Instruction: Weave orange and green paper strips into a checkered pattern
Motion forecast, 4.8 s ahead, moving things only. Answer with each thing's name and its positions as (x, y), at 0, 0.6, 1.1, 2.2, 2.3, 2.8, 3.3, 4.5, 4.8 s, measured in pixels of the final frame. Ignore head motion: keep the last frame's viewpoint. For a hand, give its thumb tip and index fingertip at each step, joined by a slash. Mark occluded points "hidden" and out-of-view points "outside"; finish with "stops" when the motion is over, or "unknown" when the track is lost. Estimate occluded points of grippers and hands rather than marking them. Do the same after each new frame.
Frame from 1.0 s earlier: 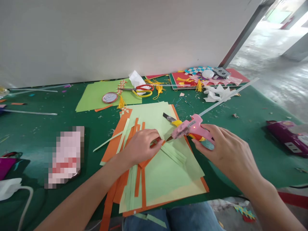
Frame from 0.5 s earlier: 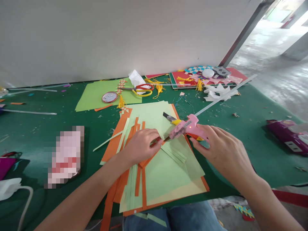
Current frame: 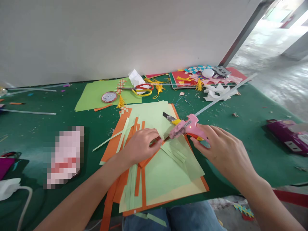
pink hot glue gun: (190, 127) (190, 127) (189, 127) (209, 122) (219, 121) (237, 122) (239, 121) (186, 110) (186, 110)
yellow utility knife: (178, 123) (178, 123) (178, 123) (178, 123) (178, 123) (178, 123) (178, 123) (181, 125) (176, 130)
left hand: (162, 140)/(163, 141) (162, 139)/(162, 141) (162, 139)/(162, 141) (161, 140)/(165, 140) (161, 138)/(164, 138) (165, 141)/(166, 135) (167, 143)/(165, 135) (159, 153)/(165, 137) (158, 153)/(166, 139)
right hand: (194, 138)/(198, 131) (194, 138)/(198, 131) (193, 138)/(198, 130) (210, 135)/(219, 125) (217, 134)/(227, 125) (229, 134)/(242, 126) (230, 132)/(242, 125) (187, 134)/(188, 130) (184, 136)/(182, 131)

